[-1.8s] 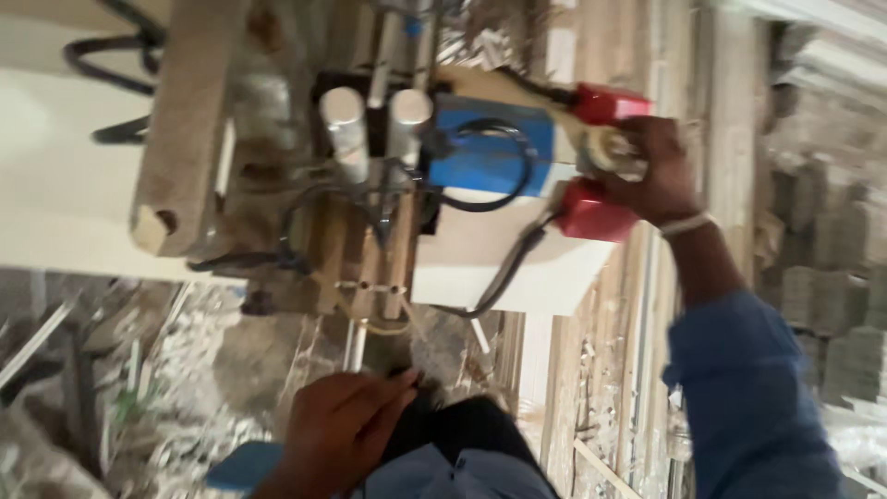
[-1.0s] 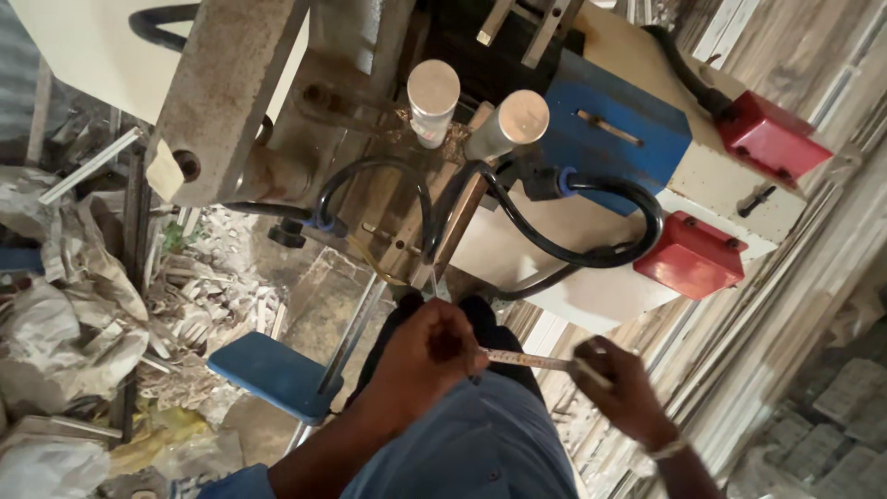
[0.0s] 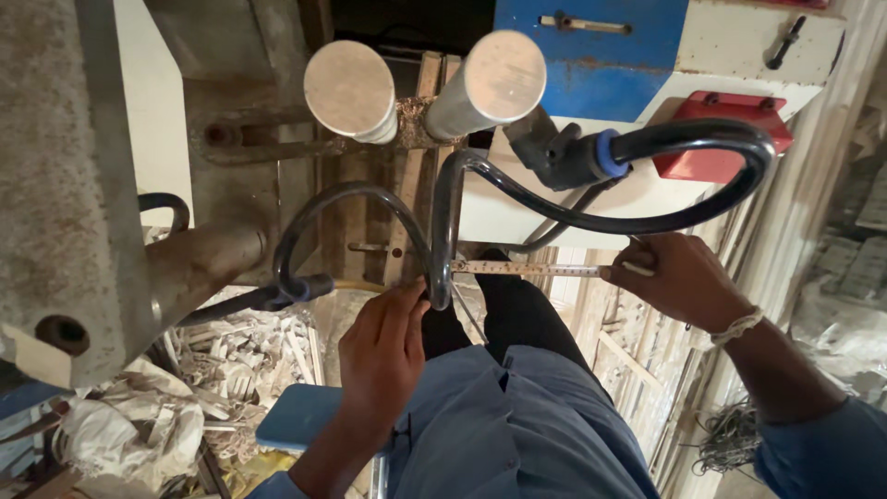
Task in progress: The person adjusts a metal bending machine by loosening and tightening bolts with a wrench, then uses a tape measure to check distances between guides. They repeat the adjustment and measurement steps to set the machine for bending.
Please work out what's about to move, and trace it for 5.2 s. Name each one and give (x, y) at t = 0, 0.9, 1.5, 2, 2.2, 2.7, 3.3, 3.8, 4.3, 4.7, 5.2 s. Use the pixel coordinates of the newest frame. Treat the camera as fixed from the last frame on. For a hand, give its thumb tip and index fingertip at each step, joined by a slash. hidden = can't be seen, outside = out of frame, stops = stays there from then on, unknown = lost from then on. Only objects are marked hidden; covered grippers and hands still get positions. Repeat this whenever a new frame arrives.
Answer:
cream round tape measure: (635, 269) (640, 268) (684, 167) (708, 153) (705, 149) (695, 147) (686, 154) (692, 149) (679, 151) (693, 247) (636, 263)
small steel wrench: (638, 258) (636, 240) (664, 172) (691, 108) (682, 107) (665, 114) (660, 124) (669, 125) (655, 122) hidden hidden
left hand: (422, 305)/(419, 291) (453, 325)/(460, 292) (432, 330)/(430, 304) (415, 319)/(410, 300) (422, 301)/(411, 274) (464, 269)/(469, 228) (467, 216)/(459, 158) (477, 212)/(455, 156) (465, 214)/(456, 155) (436, 336)/(431, 288) (428, 311)/(418, 272)
right hand: (609, 274)/(641, 271) (612, 277)/(627, 268) (659, 185)/(665, 169) (680, 166)/(690, 142) (675, 170)/(679, 148) (652, 162)/(686, 139) (650, 164)/(691, 149) (672, 173)/(672, 144) (651, 164)/(679, 146) (653, 253)/(664, 236) (603, 271)/(639, 263)

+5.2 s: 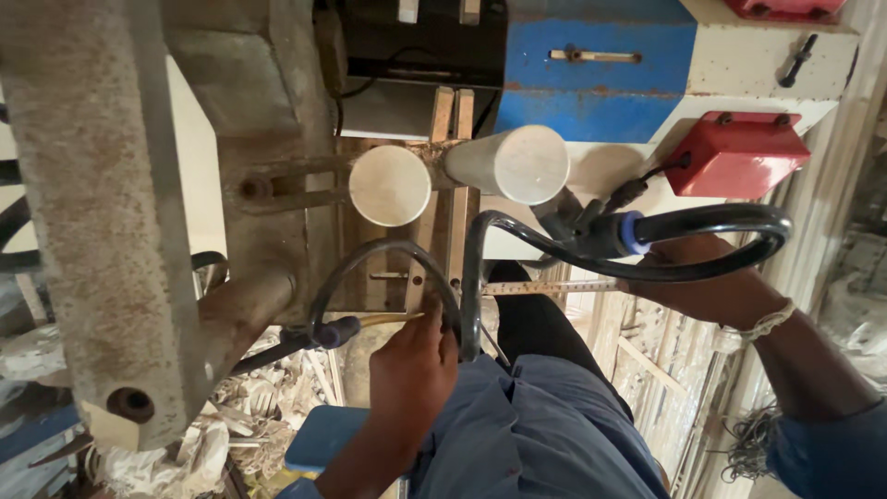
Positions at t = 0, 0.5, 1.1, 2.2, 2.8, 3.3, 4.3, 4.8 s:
cream round tape measure: (654, 277) (681, 308) (807, 251) (756, 54) stops
small steel wrench: hidden hidden hidden (556, 257) (513, 275) (513, 273) (544, 269) (531, 343)
long steel hex key: (488, 335) (488, 335) (488, 335) (488, 335) (488, 335) (488, 335) (488, 335) (469, 327)
left hand: (448, 333)/(437, 295) (450, 321)/(448, 306) (462, 321)/(447, 308) (458, 314)/(445, 305) (461, 313)/(446, 302) (460, 311)/(446, 307) (453, 318)/(443, 312) (483, 317)/(460, 296)
right hand: (621, 286)/(658, 276) (652, 316)/(658, 309) (764, 240)/(758, 243) (518, 263)/(513, 259) (479, 299)/(463, 281) (475, 291)/(458, 284) (498, 286)/(495, 278) (498, 351)/(519, 355)

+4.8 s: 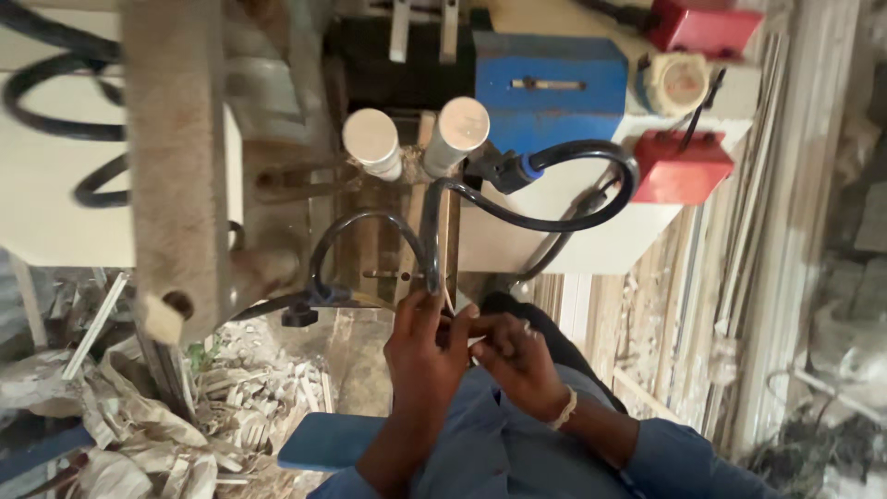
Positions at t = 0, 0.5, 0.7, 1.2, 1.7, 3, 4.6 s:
small steel wrench: (510, 337) (491, 267) (482, 272) (470, 270) (480, 259) (455, 302) hidden
long steel hex key: (448, 305) (434, 291) (439, 293) (434, 298) (429, 299) stops
left hand: (465, 313)/(444, 295) (440, 299)/(431, 276) (444, 298)/(432, 277) (440, 298)/(430, 281) stops
right hand: (479, 345)/(499, 349) (513, 277)/(502, 270) (495, 273)/(482, 270) (479, 268)/(462, 271) (476, 221)/(458, 230) (473, 317)/(462, 303) (451, 234)/(419, 231)

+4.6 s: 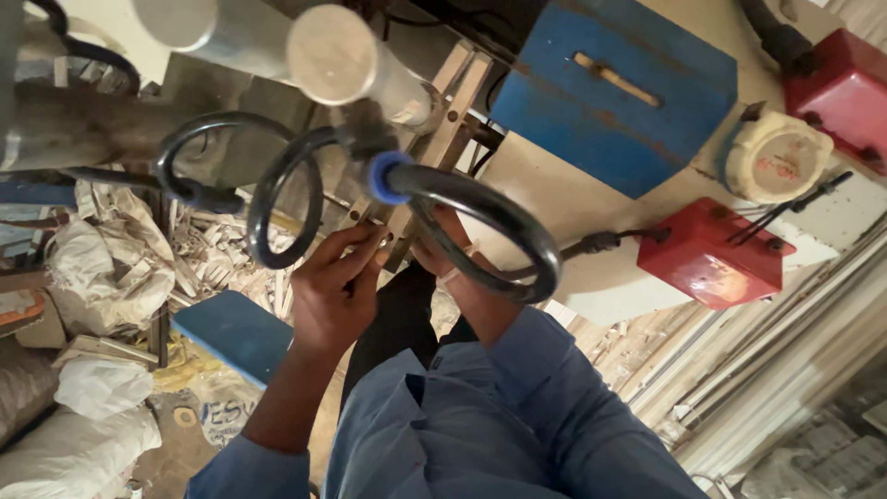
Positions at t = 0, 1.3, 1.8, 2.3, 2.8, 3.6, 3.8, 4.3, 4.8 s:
small steel wrench: hidden (471, 238) (430, 269) (401, 267) (369, 264) (439, 234) (443, 243) hidden hidden
left hand: (379, 253)/(382, 229) (381, 251)/(382, 228) (373, 250)/(371, 236) (359, 258)/(360, 250) (373, 241)/(378, 220) (372, 239)/(386, 218) (372, 245)/(386, 222) (381, 260)/(385, 233) (376, 265)/(385, 238)
right hand: (440, 195)/(410, 174) (464, 240)/(467, 221) (431, 269)/(430, 260) (399, 289)/(400, 281) (362, 268)/(370, 256) (458, 240)/(459, 228) (456, 260)/(464, 227) (456, 210)/(414, 200) (427, 227)/(427, 205)

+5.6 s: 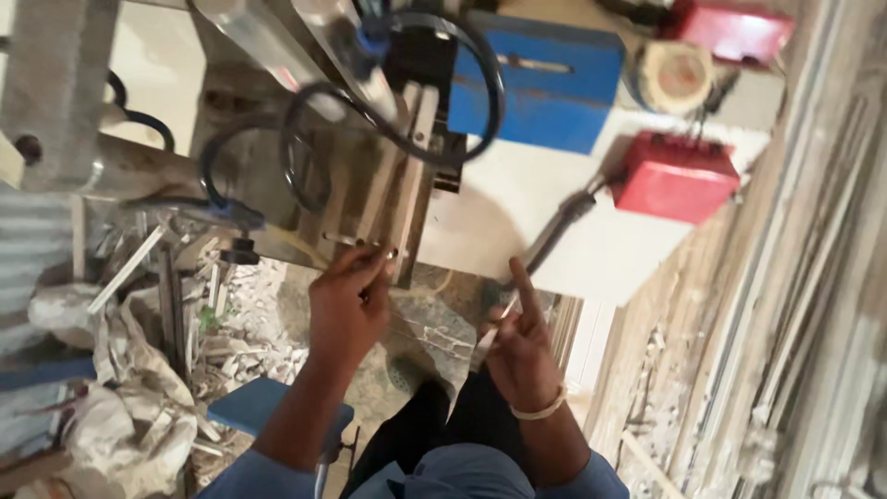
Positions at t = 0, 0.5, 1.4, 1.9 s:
small steel wrench: (495, 327) (425, 301) (386, 316) (419, 295)
right hand: (499, 330)/(515, 269) (426, 331)/(431, 297) (387, 313)/(391, 307) (431, 302)/(429, 297)

